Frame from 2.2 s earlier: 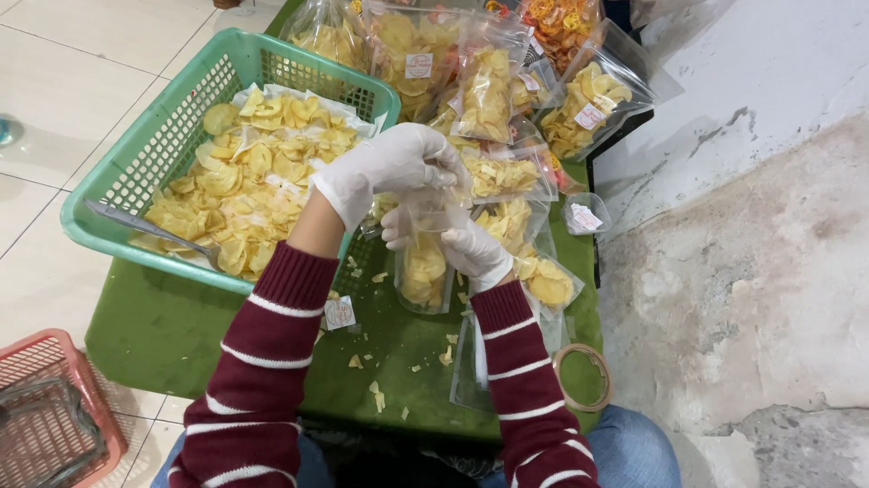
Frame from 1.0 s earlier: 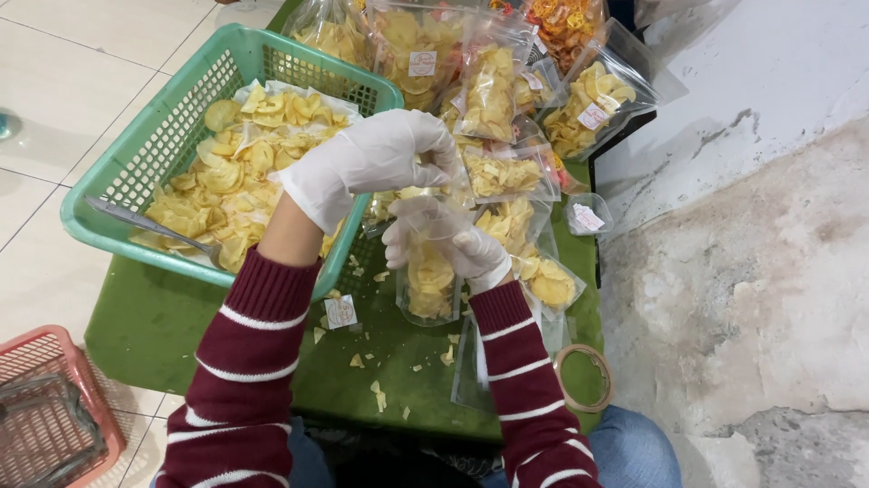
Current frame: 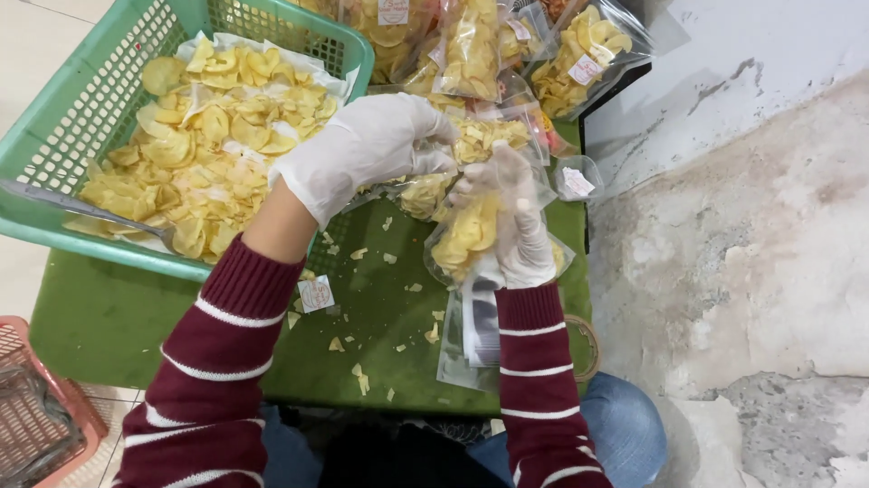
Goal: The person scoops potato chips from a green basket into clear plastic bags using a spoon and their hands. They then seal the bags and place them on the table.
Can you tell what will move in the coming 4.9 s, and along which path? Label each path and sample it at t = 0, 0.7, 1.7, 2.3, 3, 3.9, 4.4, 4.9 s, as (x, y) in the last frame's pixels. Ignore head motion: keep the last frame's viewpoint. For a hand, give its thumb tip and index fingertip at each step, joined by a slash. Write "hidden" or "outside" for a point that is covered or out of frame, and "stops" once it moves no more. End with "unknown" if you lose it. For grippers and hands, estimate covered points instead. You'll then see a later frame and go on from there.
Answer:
clear plastic bag of chips: (468, 233) (434, 217) (426, 225) (431, 221) (432, 221) (442, 221) stops
handful of potato chips: hidden hidden hidden (156, 180) (343, 116) (477, 124) (476, 151) hidden
left hand: (442, 162)/(452, 142) (442, 170)/(430, 156) (158, 127)/(141, 152) (155, 211)/(144, 164) (351, 105)/(351, 91) (480, 131)/(476, 114) (476, 169)/(470, 152) (476, 164)/(466, 158)
right hand: (529, 207)/(507, 144) (489, 168)/(484, 170) (484, 182)/(479, 190) (486, 169)/(487, 185) (489, 176)/(484, 190) (493, 177)/(485, 190) (484, 176)/(484, 191) (486, 174)/(486, 189)

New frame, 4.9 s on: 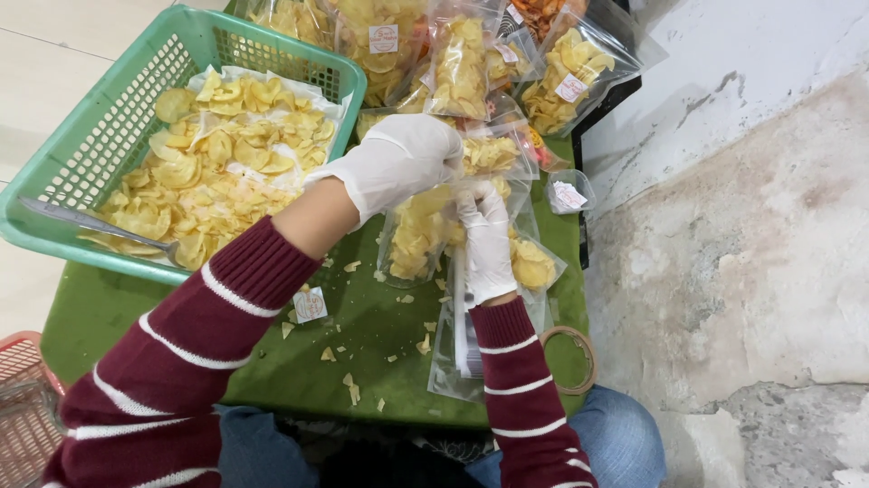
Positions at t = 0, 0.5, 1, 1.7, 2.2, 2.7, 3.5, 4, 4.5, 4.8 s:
handful of potato chips: hidden hidden hidden (242, 224) (240, 164) (416, 114) (449, 148) (448, 157) (453, 161) (452, 171)
left hand: (453, 176)/(445, 171) (322, 136)/(326, 117) (212, 252)/(223, 220) (243, 243)/(252, 222) (261, 184)/(262, 157) (432, 121)/(437, 97) (462, 153)/(478, 125) (454, 164)/(473, 139) (456, 168)/(477, 144) (454, 183)/(474, 160)

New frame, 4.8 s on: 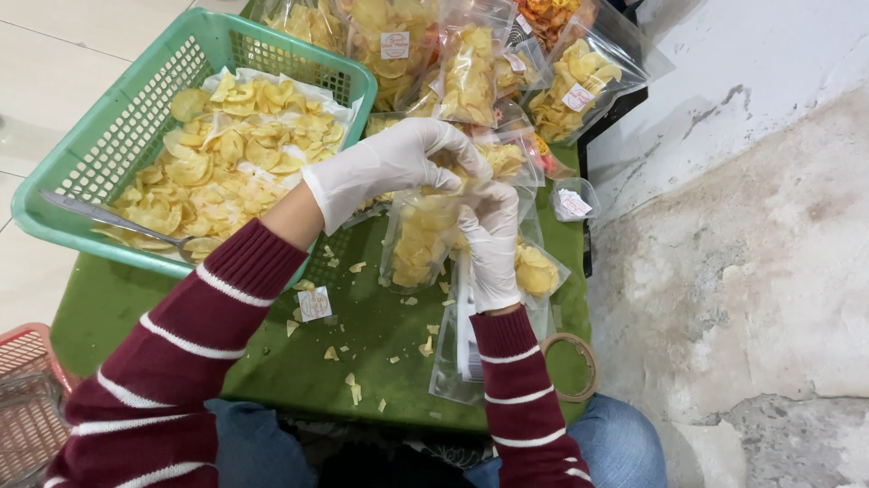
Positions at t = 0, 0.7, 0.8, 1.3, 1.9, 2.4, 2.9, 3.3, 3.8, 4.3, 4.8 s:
handful of potato chips: (460, 176) (460, 177) (460, 180) (453, 185) (454, 198) (449, 201) (444, 204) (449, 205) hidden hidden hidden
left hand: (462, 188)/(483, 166) (467, 197)/(483, 176) (466, 202)/(484, 182) (461, 206)/(476, 189) (462, 214)/(474, 199) (481, 229)/(506, 213) (450, 223)/(453, 193) (452, 211)/(466, 191) (445, 196)/(460, 165) (444, 189)/(445, 125) (444, 184)/(449, 126)
right hand: (459, 202)/(478, 192) (464, 207)/(470, 216) (464, 206)/(470, 218) (461, 206)/(471, 210) (463, 212)/(487, 197) (452, 209)/(468, 190) (451, 215)/(466, 197) (456, 213)/(465, 204) (454, 211)/(462, 204) (448, 216)/(461, 193) (451, 215)/(462, 197)

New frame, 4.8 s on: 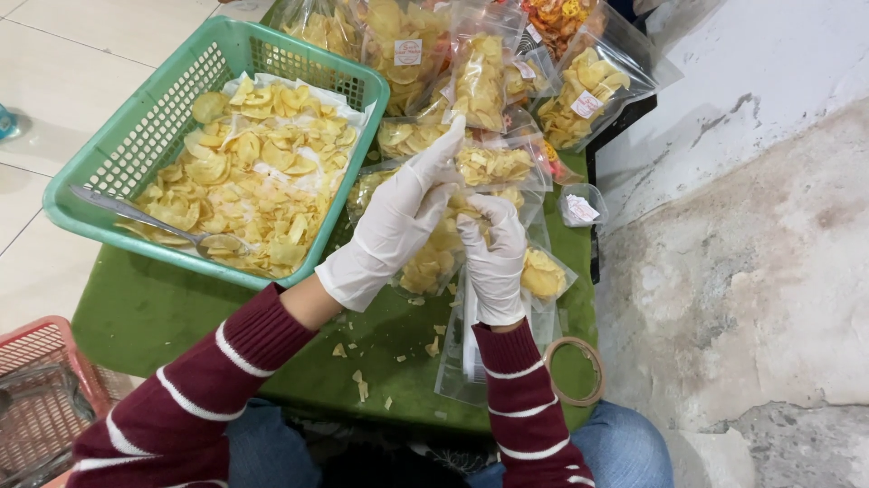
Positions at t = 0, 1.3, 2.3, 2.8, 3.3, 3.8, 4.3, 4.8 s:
clear plastic bag of chips: (433, 247) (439, 247) (442, 248) (441, 252) (431, 256) (426, 252) (413, 229) (407, 207)
left hand: (453, 185)/(459, 128) (451, 213)/(441, 202) (446, 212)/(443, 214) (450, 224)/(447, 217) (435, 228)/(446, 212) (457, 225)/(457, 214) (428, 198)/(437, 177) (440, 224)/(437, 214)
right hand: (459, 216)/(470, 198) (481, 211)/(480, 208) (503, 212)/(502, 198) (484, 226)/(483, 214) (454, 230)/(476, 221) (466, 222)/(481, 203) (495, 207)/(504, 210) (514, 243)/(516, 248)

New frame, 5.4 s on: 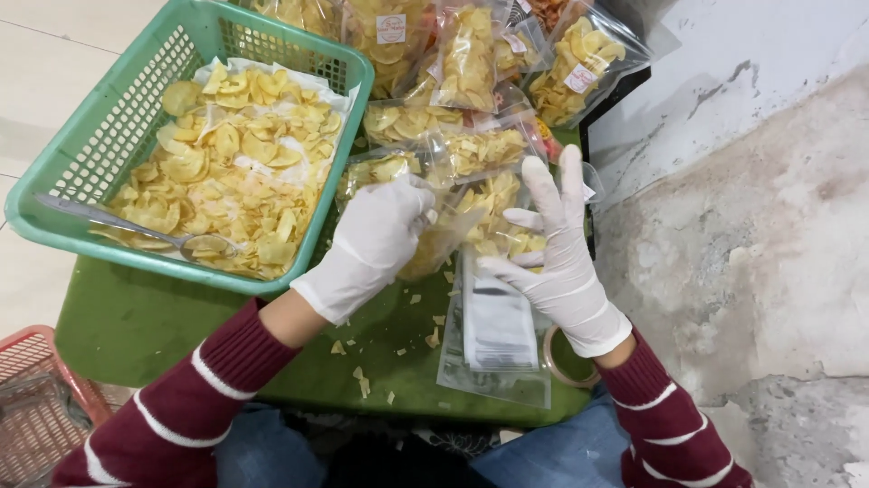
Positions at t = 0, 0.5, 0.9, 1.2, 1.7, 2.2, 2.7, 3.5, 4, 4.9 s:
clear plastic bag of chips: (432, 237) (435, 248) (434, 233) (435, 230) (445, 256) (451, 242) (442, 246) stops
handful of potato chips: hidden hidden hidden hidden hidden hidden hidden (280, 240) (238, 179) (468, 198)
left hand: (423, 218)/(423, 228) (421, 226)/(433, 195) (414, 226)/(414, 195) (433, 205)/(429, 169) (458, 246)/(453, 238) (424, 240)/(429, 234) (341, 213)/(342, 152) (274, 272)/(284, 227) (247, 197)/(253, 174) (472, 199)/(482, 170)
right hand: (477, 258)/(532, 159) (468, 267)/(495, 181) (475, 241)/(476, 237) (477, 241)/(481, 235) (477, 250)/(481, 248) (499, 237)/(497, 237) (487, 250)/(486, 253) (481, 250)/(480, 256) (482, 248)/(481, 254) (471, 252)/(477, 230)

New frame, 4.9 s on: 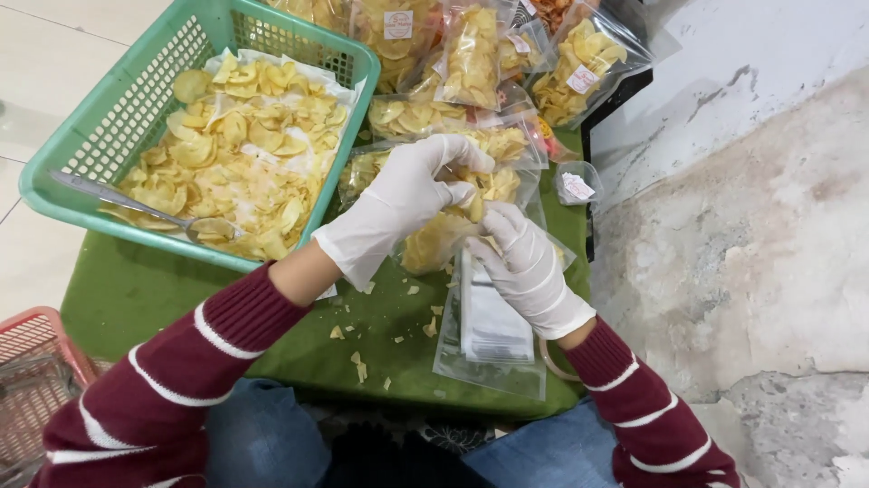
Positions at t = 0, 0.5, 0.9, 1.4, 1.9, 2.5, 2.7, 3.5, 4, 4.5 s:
handful of potato chips: (467, 186) (467, 181) (463, 184) (472, 206) (474, 217) hidden hidden hidden hidden hidden
left hand: (471, 186)/(481, 158) (474, 183)/(480, 158) (466, 184)/(471, 163) (482, 193)/(467, 182) (478, 215)/(482, 203) (454, 234)/(478, 225) (464, 242)/(489, 220) (485, 201)/(480, 187) (479, 246)/(492, 184) (458, 234)/(457, 140)
right hand: (469, 238)/(475, 216) (476, 234)/(479, 220) (473, 234)/(474, 219) (476, 237)/(486, 232) (472, 233)/(494, 216) (475, 233)/(468, 230) (478, 234)/(475, 224) (476, 233)/(477, 221) (487, 226)/(490, 230) (496, 221)/(501, 222)

